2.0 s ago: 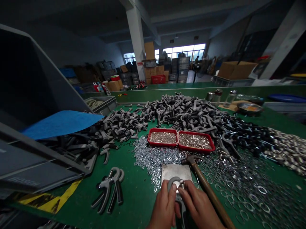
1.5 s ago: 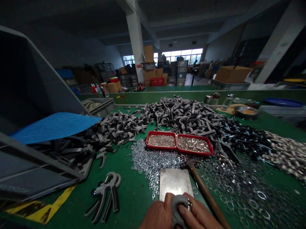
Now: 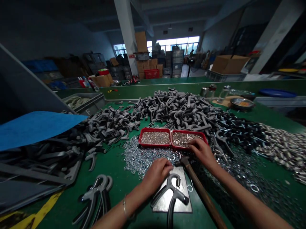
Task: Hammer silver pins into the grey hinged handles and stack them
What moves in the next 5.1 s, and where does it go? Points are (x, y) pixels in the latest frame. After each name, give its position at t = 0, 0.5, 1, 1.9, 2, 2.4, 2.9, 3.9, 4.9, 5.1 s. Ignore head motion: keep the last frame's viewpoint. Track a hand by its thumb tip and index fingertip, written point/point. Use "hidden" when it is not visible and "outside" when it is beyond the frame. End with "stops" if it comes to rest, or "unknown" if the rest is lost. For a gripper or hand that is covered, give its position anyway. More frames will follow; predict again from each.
grey and black hinged hand gripper: (173, 191) (176, 192) (175, 191) (176, 191) (176, 191) (177, 192) (174, 182) (168, 185) stops
wooden-handled claw hammer: (198, 185) (198, 185) (198, 185) (198, 181) (198, 181) (199, 185) (192, 200) hidden (222, 197) (222, 197)
red-handled screwdriver: hidden hidden hidden hidden hidden (185, 165) (185, 165) (190, 163) (179, 168) (178, 172)
left hand: (172, 165)/(172, 167) (170, 180)/(170, 184) (171, 181)/(171, 184) (170, 181)/(171, 185) (172, 182)/(172, 186) (174, 184)/(173, 187) (173, 197)/(164, 174) (157, 183)/(155, 169) (164, 192)/(163, 179) (164, 193)/(163, 179)
right hand: (189, 145)/(189, 145) (185, 175)/(186, 177) (181, 173)/(181, 177) (193, 181)/(195, 180) (193, 179)/(194, 180) (199, 188)/(196, 189) (190, 202)/(191, 205) (191, 166)/(193, 167) (173, 170)/(172, 173) (172, 173)/(171, 175)

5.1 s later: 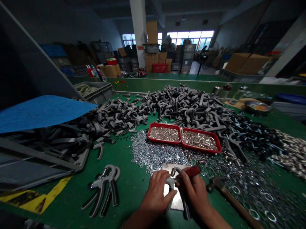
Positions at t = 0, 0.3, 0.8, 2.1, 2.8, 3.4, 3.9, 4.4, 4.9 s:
red-handled screwdriver: (191, 172) (192, 170) (184, 159) (193, 161) (189, 168) stops
left hand: (173, 191)/(172, 177) (173, 193)/(172, 178) (173, 194)/(172, 179) (176, 190)/(174, 173) (160, 132)/(158, 130) (162, 133)/(163, 132) (161, 188)/(162, 187) (149, 186)/(153, 187) (164, 189)/(166, 189)
right hand: (183, 172)/(181, 174) (184, 172)/(182, 173) (184, 157)/(181, 163) (194, 164)/(196, 164) (167, 134)/(169, 134) (168, 131)/(169, 129) (179, 165)/(181, 168) (178, 182)/(179, 185) (176, 183)/(175, 186)

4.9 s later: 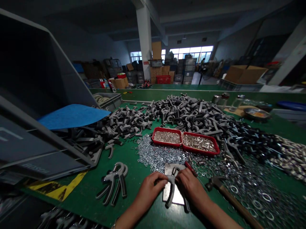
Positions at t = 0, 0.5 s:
left hand: (166, 181)/(168, 182) (174, 176)/(174, 178)
right hand: (177, 179)/(176, 183) (191, 180)/(185, 178)

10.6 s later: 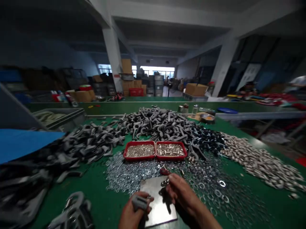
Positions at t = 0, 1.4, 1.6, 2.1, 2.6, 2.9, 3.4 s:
short grey and black handle half: (140, 203) (144, 202) (142, 207) (139, 214) (144, 207) outside outside
silver coil spring: hidden (157, 202) (156, 204) (164, 200) (158, 205) (146, 214) (104, 213)
left hand: (151, 200)/(146, 197) (155, 201)/(155, 197) (155, 205)/(154, 203) (147, 219)/(147, 196) (154, 210)/(150, 200) outside (111, 210)/(116, 216)
right hand: (169, 176)/(166, 179) (160, 200)/(162, 203) (159, 199)/(161, 205) (162, 201)/(163, 201) (155, 204)/(156, 200) (144, 210)/(144, 216) (124, 191)/(124, 194)

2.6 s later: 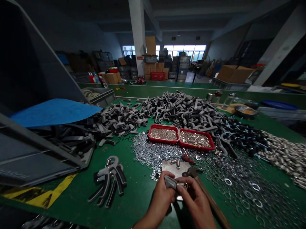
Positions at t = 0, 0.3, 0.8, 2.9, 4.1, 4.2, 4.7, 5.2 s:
short grey and black handle half: (170, 183) (170, 208) (137, 186) (177, 176) (178, 189) (178, 195) (175, 199) (177, 194)
silver coil spring: (182, 185) (172, 189) (136, 177) (171, 167) (172, 181) (175, 188) (172, 192) (174, 187)
black-knobbed adjusting screw: hidden hidden hidden hidden (187, 196) (186, 201) (182, 207) (182, 200)
left hand: (177, 188)/(173, 179) (175, 217)/(177, 212) (142, 176)/(144, 182) (180, 166)/(179, 175) (178, 181)/(180, 186) (181, 189)/(183, 193) (177, 192)/(178, 195) (181, 192)/(180, 196)
right hand: (181, 184)/(180, 180) (171, 185)/(169, 190) (150, 164)/(149, 166) (265, 156)/(263, 156) (184, 196)/(181, 209) (186, 195)/(187, 223) (182, 196)/(176, 215) (182, 204)/(180, 210)

